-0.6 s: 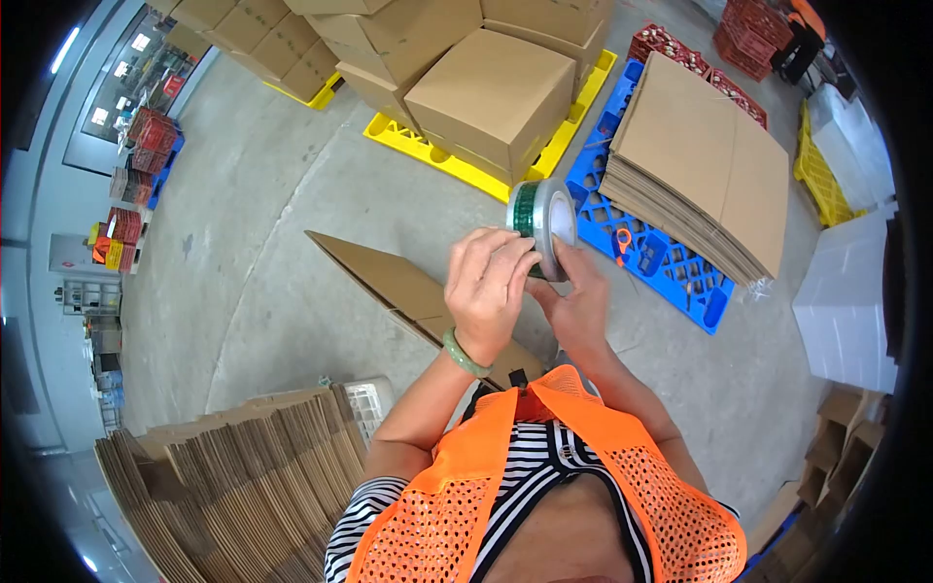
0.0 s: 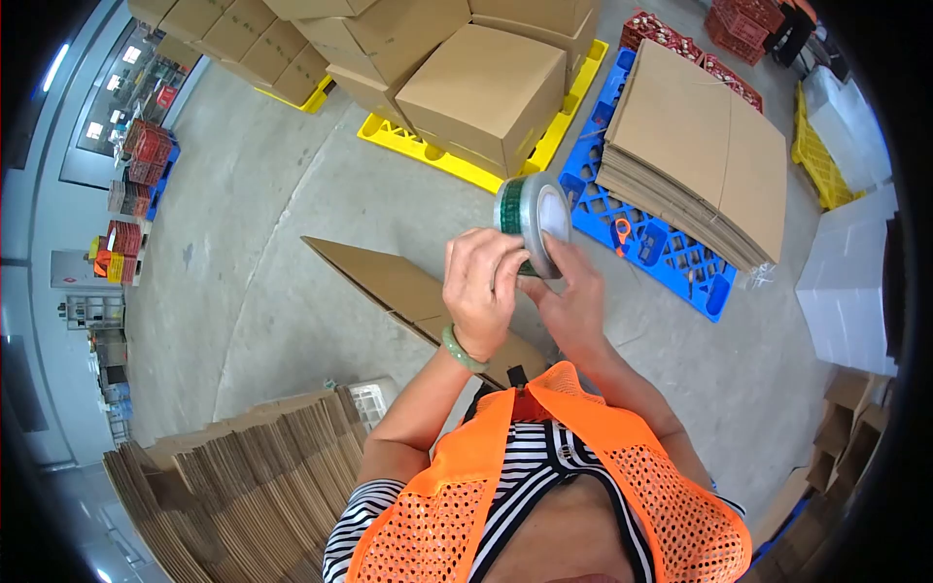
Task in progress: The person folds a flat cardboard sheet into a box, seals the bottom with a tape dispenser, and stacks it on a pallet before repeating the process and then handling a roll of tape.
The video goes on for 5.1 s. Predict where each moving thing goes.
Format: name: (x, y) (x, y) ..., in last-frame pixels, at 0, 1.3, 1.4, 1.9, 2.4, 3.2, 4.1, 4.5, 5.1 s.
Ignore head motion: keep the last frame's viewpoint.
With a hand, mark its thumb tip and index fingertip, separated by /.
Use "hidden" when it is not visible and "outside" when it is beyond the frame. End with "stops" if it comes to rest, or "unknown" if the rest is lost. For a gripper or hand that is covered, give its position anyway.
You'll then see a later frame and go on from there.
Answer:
left hand: (520, 251)/(517, 241) (508, 256)/(512, 249) (508, 256)/(512, 252) (514, 257)/(504, 239) (523, 258)/(520, 247) (515, 242)/(518, 236) (501, 245)/(519, 242) (527, 254)/(531, 234) (522, 242)/(541, 230)
right hand: (521, 284)/(542, 239) (517, 290)/(532, 249) (517, 292)/(532, 251) (518, 281)/(533, 239) (526, 277)/(544, 237) (530, 279)/(542, 240) (525, 271)/(525, 239) (545, 240)/(527, 242) (551, 247)/(532, 235)

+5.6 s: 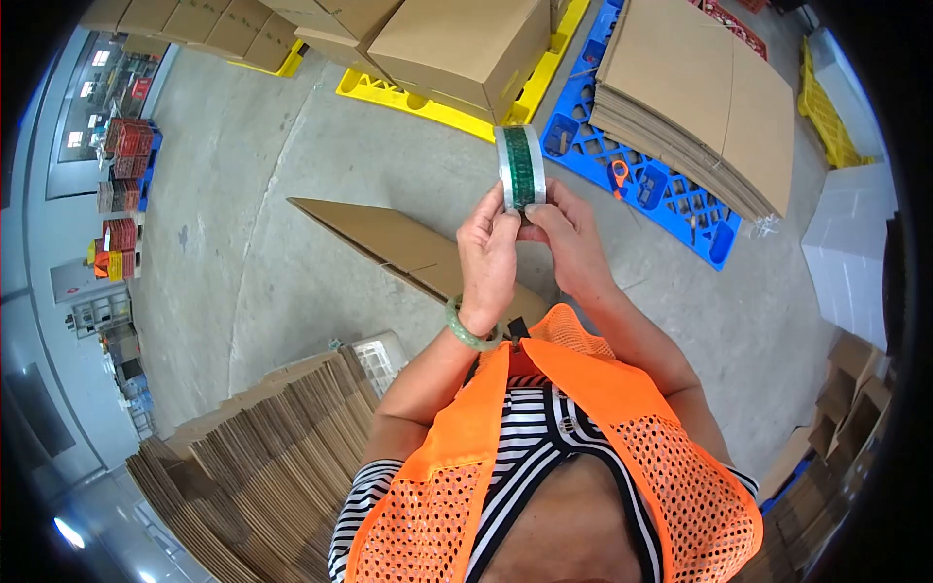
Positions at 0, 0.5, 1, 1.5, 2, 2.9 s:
roll of green printed tape: (520, 171) (519, 164) (536, 162) (554, 149) stops
left hand: (513, 209)/(528, 180) (509, 198)/(520, 175) (526, 209)/(530, 172) (526, 176)/(539, 154) (535, 177)/(539, 154) (544, 183)/(543, 159)
right hand: (533, 207)/(518, 190) (526, 203)/(513, 186) (541, 212)/(532, 189) (552, 184)/(543, 171) (552, 187)/(544, 172) (562, 192)/(557, 167)

